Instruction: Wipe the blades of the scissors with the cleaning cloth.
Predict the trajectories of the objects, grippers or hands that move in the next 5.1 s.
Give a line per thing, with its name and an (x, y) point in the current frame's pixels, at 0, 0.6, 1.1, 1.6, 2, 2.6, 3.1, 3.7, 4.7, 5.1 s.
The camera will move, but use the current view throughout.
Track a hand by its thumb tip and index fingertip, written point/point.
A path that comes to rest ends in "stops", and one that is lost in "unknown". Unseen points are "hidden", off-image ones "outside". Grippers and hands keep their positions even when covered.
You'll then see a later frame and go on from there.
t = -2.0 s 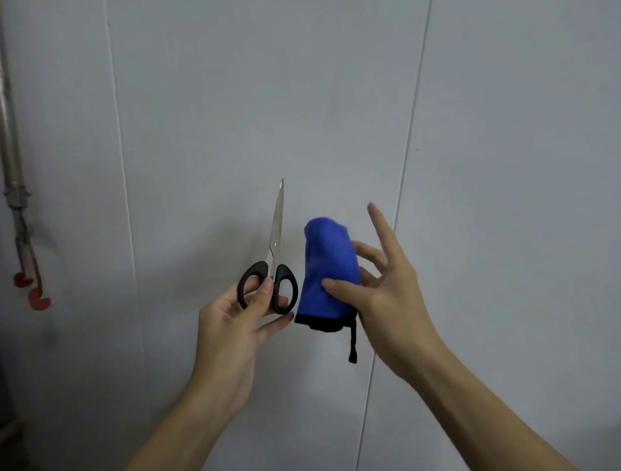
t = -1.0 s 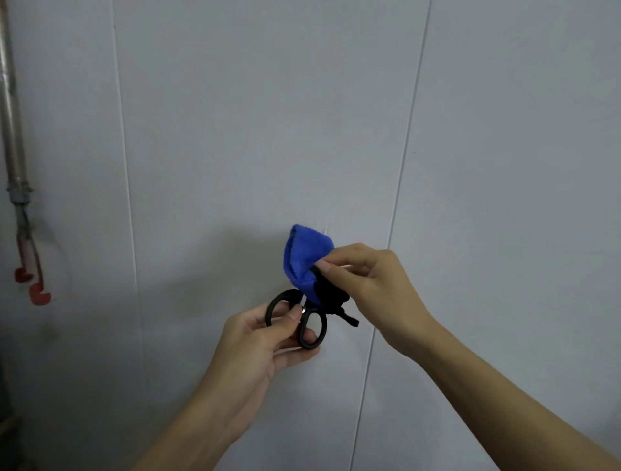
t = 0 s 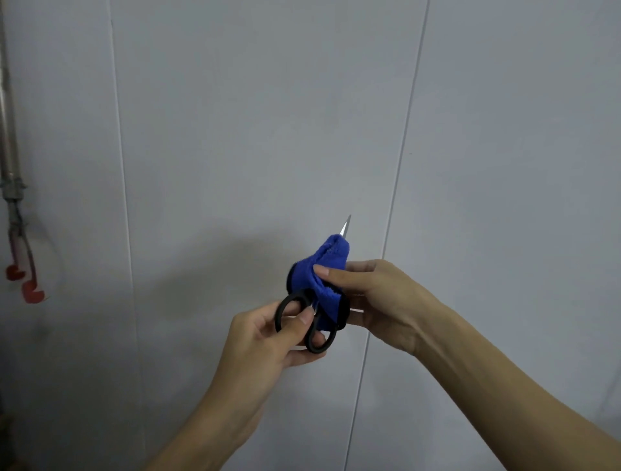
black-handled scissors: (314, 304) (300, 296) (303, 283) (313, 286) (314, 287) (309, 311) (309, 299) (317, 290) (309, 305) (322, 305)
blue cleaning cloth with black trim: (321, 280) (316, 276) (317, 284) (336, 281) (349, 261) (318, 278) (331, 300) (353, 278) (334, 314) (355, 276)
left hand: (312, 310)/(329, 314) (295, 306)/(292, 310) (285, 297)/(273, 302) (289, 309)/(279, 314) (291, 311)/(282, 316) (299, 316)/(290, 324) (297, 311)/(294, 310) (295, 309)/(287, 317) (288, 310)/(285, 315) (294, 320)/(289, 327)
right hand: (313, 277)/(310, 286) (313, 270)/(308, 271) (309, 279)/(307, 276) (326, 273)/(352, 271) (331, 234)/(350, 232) (318, 280)/(320, 290) (325, 295)/(310, 279) (336, 272)/(343, 258) (320, 295)/(321, 288) (351, 259)/(356, 262)

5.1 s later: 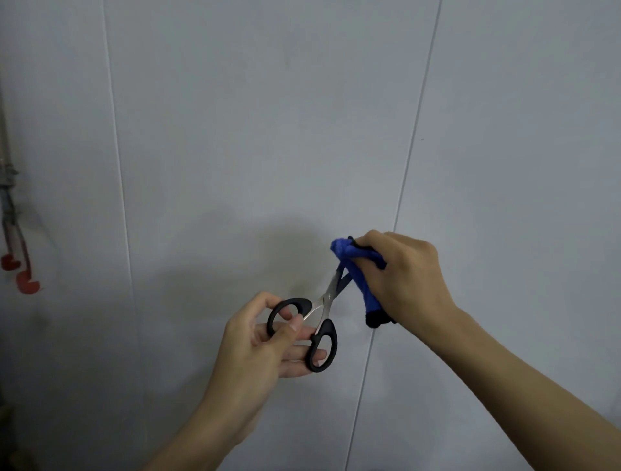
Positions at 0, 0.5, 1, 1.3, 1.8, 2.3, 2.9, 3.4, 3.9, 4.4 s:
black-handled scissors: (327, 299) (321, 303) (327, 306) (322, 303) (325, 301) (326, 304) (322, 284) (318, 284) (320, 291) (319, 277)
blue cleaning cloth with black trim: (361, 269) (341, 284) (364, 260) (361, 264) (359, 269) (381, 259) (340, 295) (330, 294) (332, 276) (335, 270)
left hand: (297, 315)/(293, 322) (299, 315)/(293, 320) (297, 325)/(293, 327) (295, 321)/(291, 325) (300, 321)/(295, 324) (295, 325)/(292, 328) (293, 304)/(291, 311) (291, 303)/(290, 306) (292, 309)/(288, 314) (286, 295)/(282, 299)
right hand: (358, 251)/(363, 255) (353, 284)/(336, 275) (385, 268)/(361, 248) (378, 292)/(351, 256) (351, 287)/(339, 267) (378, 248)/(387, 230) (350, 296)/(321, 282) (338, 299)/(317, 281) (334, 284)/(328, 277) (332, 264)/(325, 254)

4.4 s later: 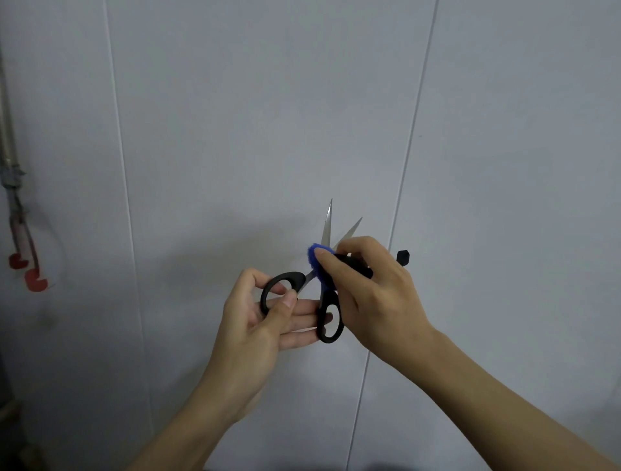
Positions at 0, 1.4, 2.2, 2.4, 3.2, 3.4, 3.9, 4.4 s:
black-handled scissors: (320, 271) (338, 270) (332, 267) (332, 270) (328, 290) (330, 276) (334, 273) (333, 281)
blue cleaning cloth with black trim: (336, 264) (374, 249) (363, 263) (366, 255) (393, 251) (397, 252) (368, 294) (365, 292)
left hand: (288, 289)/(284, 293) (306, 291)/(306, 293) (300, 288)/(299, 291) (300, 291)/(299, 294) (301, 310)/(300, 309) (307, 302)/(299, 304) (298, 296)/(301, 306) (302, 305)/(305, 324)
right hand: (333, 258)/(325, 249) (375, 248)/(365, 232) (362, 261)/(349, 245) (370, 252)/(355, 237) (398, 240)/(391, 235) (407, 238)/(396, 229) (372, 290)/(356, 267) (367, 288)/(348, 267)

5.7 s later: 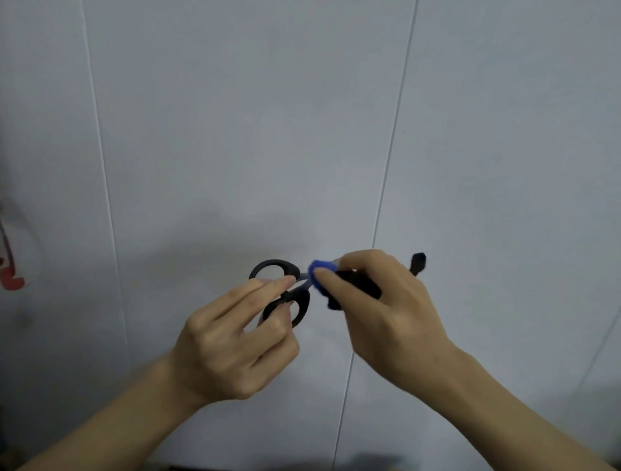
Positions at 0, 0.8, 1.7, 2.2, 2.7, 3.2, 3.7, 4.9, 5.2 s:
black-handled scissors: (310, 279) (300, 280) (303, 268) (310, 271) (306, 282) (297, 282) (298, 276) (294, 265) (293, 254)
blue cleaning cloth with black trim: (339, 283) (319, 290) (321, 290) (325, 292) (321, 302) (324, 297) (354, 287) (350, 268) (326, 280)
left hand: (285, 304)/(279, 325) (285, 302)/(277, 320) (270, 293)/(263, 311) (262, 286)/(254, 310) (284, 294)/(256, 317) (282, 288)/(261, 308) (269, 287)/(253, 305) (250, 287)/(249, 301) (255, 284)/(256, 296)
right hand: (340, 277)/(323, 262) (330, 286)/(307, 285) (329, 287)/(308, 282) (328, 283)/(312, 284) (323, 302)/(307, 292) (325, 295)/(313, 277) (352, 291)/(347, 271) (354, 269)/(349, 251) (325, 272)/(321, 260)

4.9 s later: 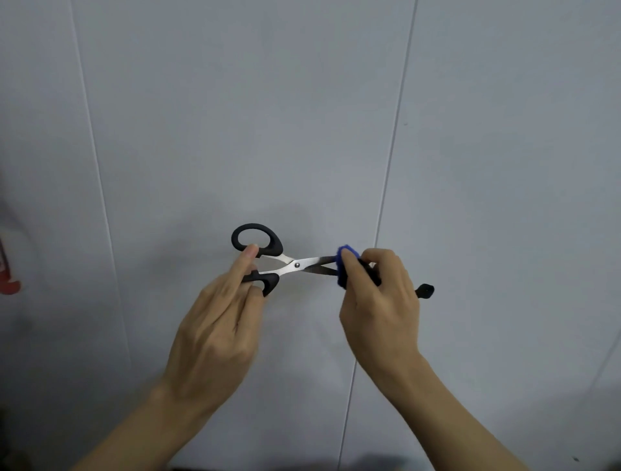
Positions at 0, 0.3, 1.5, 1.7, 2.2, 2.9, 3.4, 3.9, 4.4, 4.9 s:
black-handled scissors: (295, 265) (294, 254) (288, 259) (286, 261) (286, 274) (298, 284) (296, 264) (297, 259) (296, 255) (293, 262)
blue cleaning cloth with black trim: (353, 268) (327, 281) (351, 267) (307, 276) (304, 278) (316, 273) (324, 295) (309, 322) (304, 350) (357, 298)
left hand: (249, 289)/(248, 304) (255, 286)/(255, 298) (252, 285)/(249, 301) (254, 289)/(259, 307) (256, 298)/(261, 317) (259, 301)/(263, 323) (261, 296)/(257, 305) (264, 291)/(255, 290) (264, 290)/(255, 303) (258, 293)/(257, 313)
right hand: (357, 268)/(352, 250) (327, 273)/(323, 261) (352, 273)/(349, 252) (306, 266)/(300, 263) (315, 280)/(304, 280) (322, 278)/(309, 272) (327, 298)/(316, 285) (317, 313)/(302, 309) (306, 339)/(304, 352) (379, 293)/(360, 305)

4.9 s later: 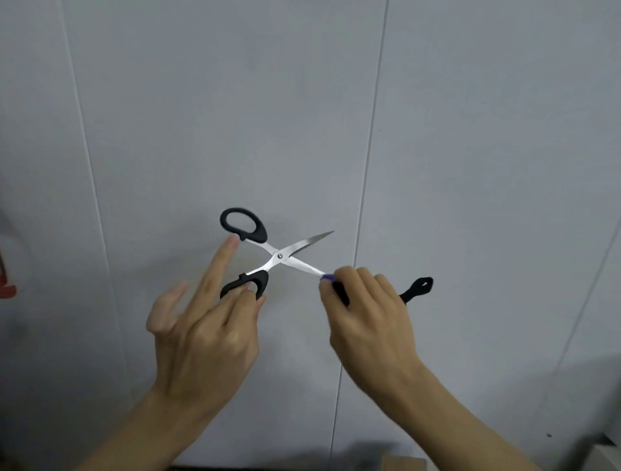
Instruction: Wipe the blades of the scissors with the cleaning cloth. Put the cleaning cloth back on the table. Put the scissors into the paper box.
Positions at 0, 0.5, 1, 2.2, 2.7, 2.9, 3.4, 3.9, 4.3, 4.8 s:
black-handled scissors: (279, 256) (278, 269) (266, 312) (202, 440) (193, 452) (190, 457) (182, 468) (178, 468) (188, 463) (258, 403)
blue cleaning cloth with black trim: (339, 287) (358, 262) (293, 337) (260, 454) outside outside outside outside outside outside
left hand: (248, 285)/(248, 304) (260, 302)/(251, 315) (251, 334)/(255, 359) (174, 464)/outside unknown
right hand: (357, 282)/(342, 294) (367, 258)/(350, 244) (296, 330)/(281, 319) (263, 427)/(254, 435) outside unknown

